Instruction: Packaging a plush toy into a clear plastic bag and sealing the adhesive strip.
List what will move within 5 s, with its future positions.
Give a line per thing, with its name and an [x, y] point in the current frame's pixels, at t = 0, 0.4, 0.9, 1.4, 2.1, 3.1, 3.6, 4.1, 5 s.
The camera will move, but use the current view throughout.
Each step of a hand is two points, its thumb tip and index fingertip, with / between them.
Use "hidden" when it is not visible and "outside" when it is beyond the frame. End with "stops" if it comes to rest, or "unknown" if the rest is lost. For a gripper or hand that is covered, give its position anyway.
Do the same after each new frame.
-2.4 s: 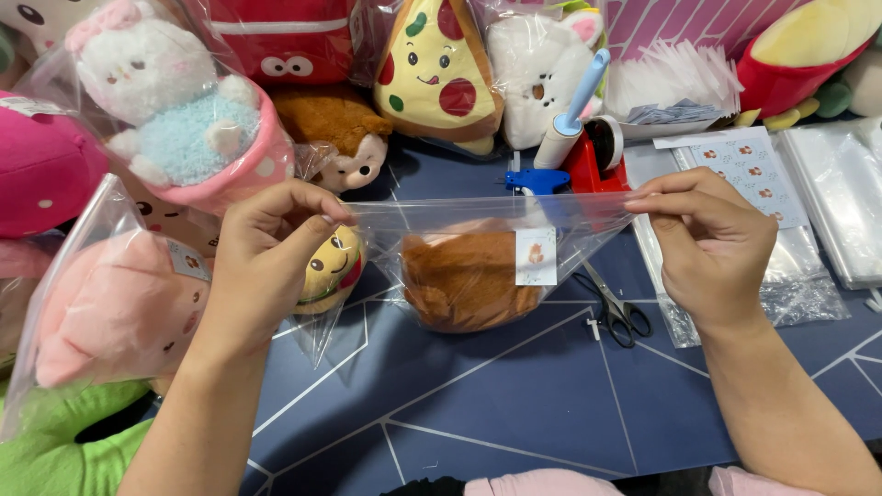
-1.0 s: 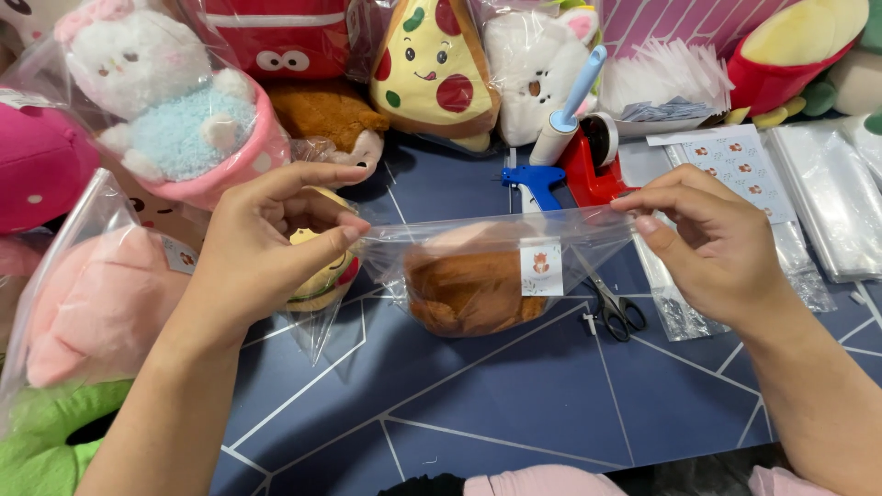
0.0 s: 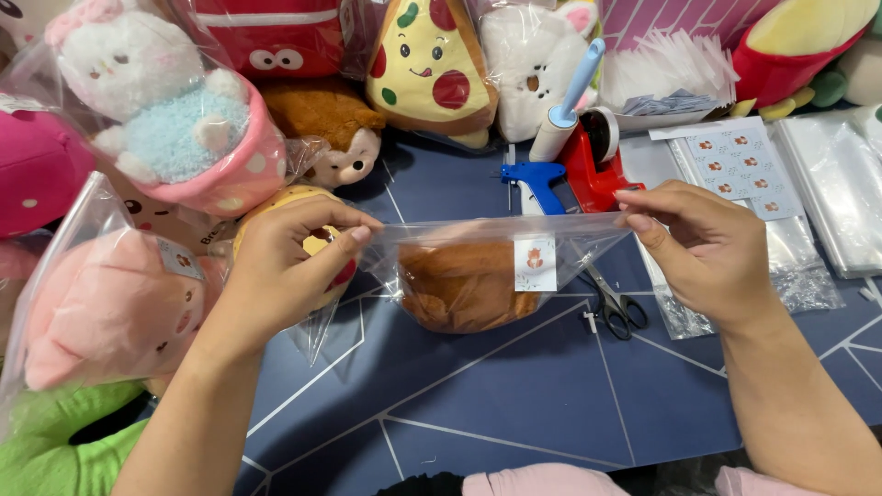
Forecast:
left hand: [365, 228]/[375, 232] [358, 223]/[357, 227] [355, 224]/[346, 220] [340, 233]/[377, 232] [351, 251]/[374, 237] [365, 234]/[368, 232] [372, 238]/[370, 238] [377, 228]/[374, 241] [383, 239]/[380, 252]
right hand: [629, 219]/[621, 197] [632, 215]/[626, 214] [634, 210]/[624, 209] [643, 216]/[621, 214] [640, 223]/[610, 215] [604, 230]/[590, 219] [605, 221]/[598, 224] [607, 216]/[597, 223] [612, 220]/[604, 225]

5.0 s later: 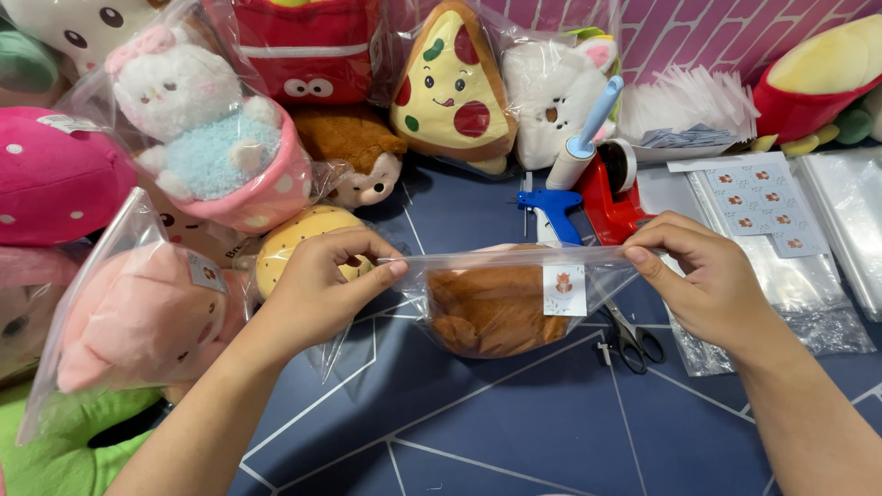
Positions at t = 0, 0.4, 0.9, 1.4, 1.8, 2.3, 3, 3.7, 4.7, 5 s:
left hand: [403, 263]/[399, 275] [386, 240]/[392, 254] [385, 233]/[398, 235] [387, 239]/[403, 244] [392, 244]/[405, 236] [386, 249]/[399, 242] [387, 256]/[418, 266] [403, 289]/[421, 264] [400, 250]/[406, 261] [398, 238]/[408, 245]
right hand: [630, 253]/[621, 257] [637, 265]/[628, 258] [642, 269]/[637, 263] [651, 267]/[647, 248] [655, 264]/[655, 242] [650, 248]/[658, 231] [662, 249]/[645, 250] [634, 294]/[616, 274] [632, 263]/[611, 252] [631, 261]/[621, 235]

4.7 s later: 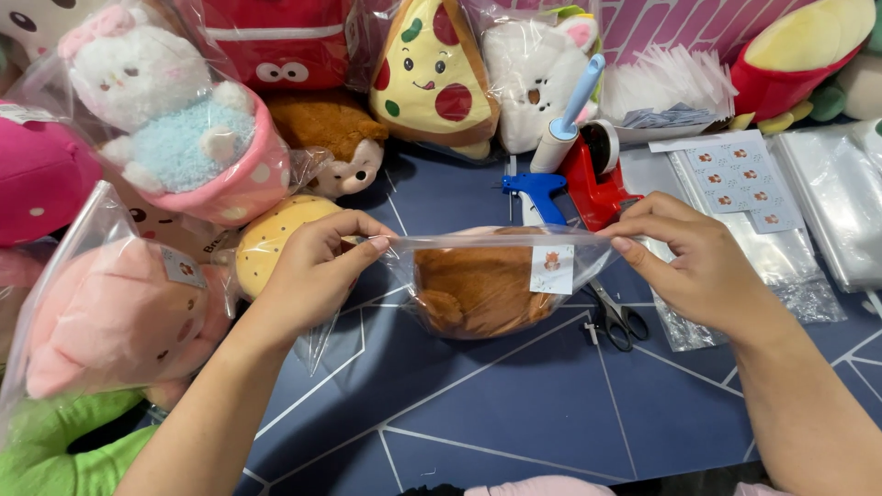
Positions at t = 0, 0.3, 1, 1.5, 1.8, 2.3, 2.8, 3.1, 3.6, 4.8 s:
brown and pink plush toy in a clear plastic bag: [485, 282] [479, 277] [473, 277] [480, 281] [478, 283] [479, 282] [478, 279] [475, 278] [478, 257] [472, 266]
left hand: [385, 238]/[391, 249] [382, 226]/[392, 233] [366, 228]/[358, 234] [370, 243]/[395, 250] [373, 250]/[398, 256] [387, 256]/[401, 251] [390, 252]/[395, 253] [385, 249]/[389, 253] [390, 200]/[385, 216] [412, 321]/[429, 296]
right hand: [617, 243]/[596, 233] [616, 241]/[606, 216] [624, 248]/[625, 223] [630, 232]/[597, 236] [612, 252]/[587, 237] [594, 258]/[579, 243] [592, 253]/[583, 244] [597, 250]/[589, 252] [596, 204]/[590, 216] [577, 279]/[587, 306]

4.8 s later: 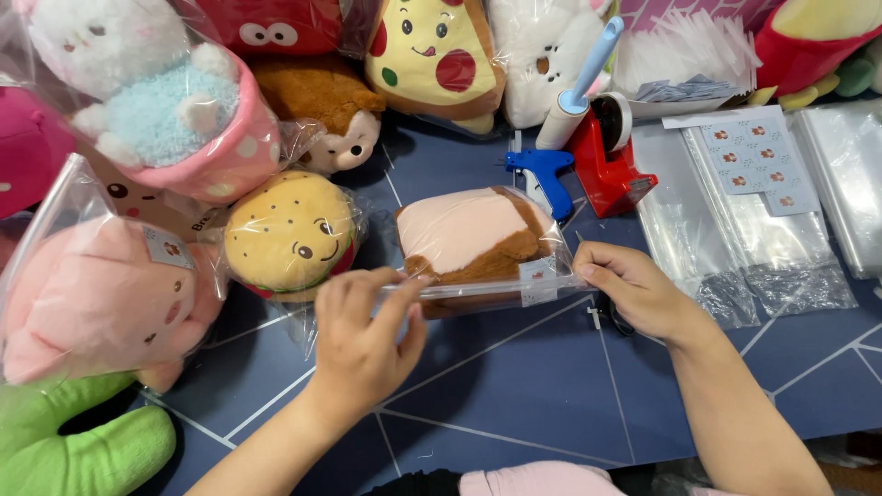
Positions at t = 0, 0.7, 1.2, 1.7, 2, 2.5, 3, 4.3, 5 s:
left hand: [409, 306]/[427, 280] [450, 311]/[436, 312] [437, 301]/[428, 299] [435, 315]/[405, 315] [417, 317]/[406, 316] [428, 311]/[412, 315] [447, 300]/[407, 306] [451, 299]/[415, 291] [451, 301]/[414, 299]
right hand: [583, 262]/[592, 291] [579, 270]/[589, 298] [576, 310]/[574, 311] [590, 305]/[580, 276] [591, 287]/[586, 265] [580, 273]/[592, 256] [652, 214]/[655, 210] [649, 177]/[651, 183] [652, 190]/[649, 202]

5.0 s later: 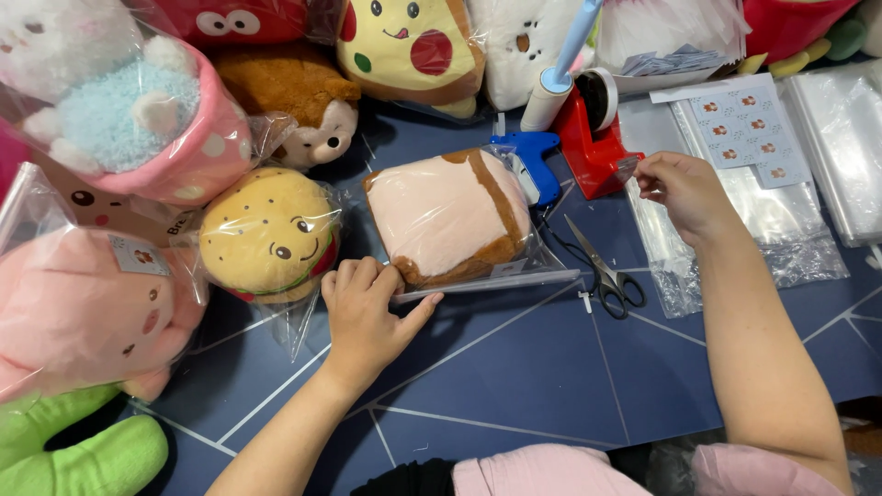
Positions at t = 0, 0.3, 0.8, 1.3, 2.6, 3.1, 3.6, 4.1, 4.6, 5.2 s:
left hand: [438, 293]/[400, 293] [438, 294]/[400, 292] [439, 293]/[399, 292] [435, 295]/[395, 306] [436, 295]/[396, 306] [437, 292]/[397, 296] [434, 294]/[395, 305] [434, 295]/[395, 306] [437, 301]/[392, 309] [396, 308]/[388, 309]
right hand: [641, 168]/[638, 181] [637, 169]/[634, 183] [635, 177]/[629, 185] [637, 176]/[634, 183] [623, 176]/[626, 178] [661, 179]/[662, 179] [554, 300]/[534, 286] [548, 285]/[534, 274] [533, 281]/[535, 269] [530, 280]/[530, 277]

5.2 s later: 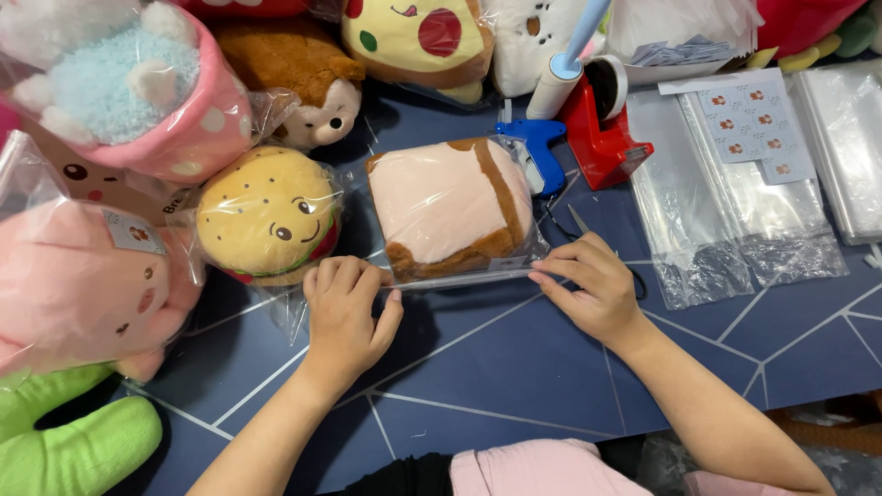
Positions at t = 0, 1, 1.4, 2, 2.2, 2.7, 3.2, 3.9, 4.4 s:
left hand: [395, 293]/[388, 294] [387, 302]/[376, 303] [385, 300]/[374, 304] [383, 303]/[372, 306] [392, 305]/[380, 308] [383, 310]/[381, 313] stops
right hand: [532, 267]/[532, 264] [525, 268]/[539, 278] [520, 268]/[564, 296] [520, 269]/[571, 289] [542, 242]/[570, 281] [673, 135]/[670, 138] [636, 131]/[627, 144] [637, 135]/[635, 142] [647, 147]/[642, 149]

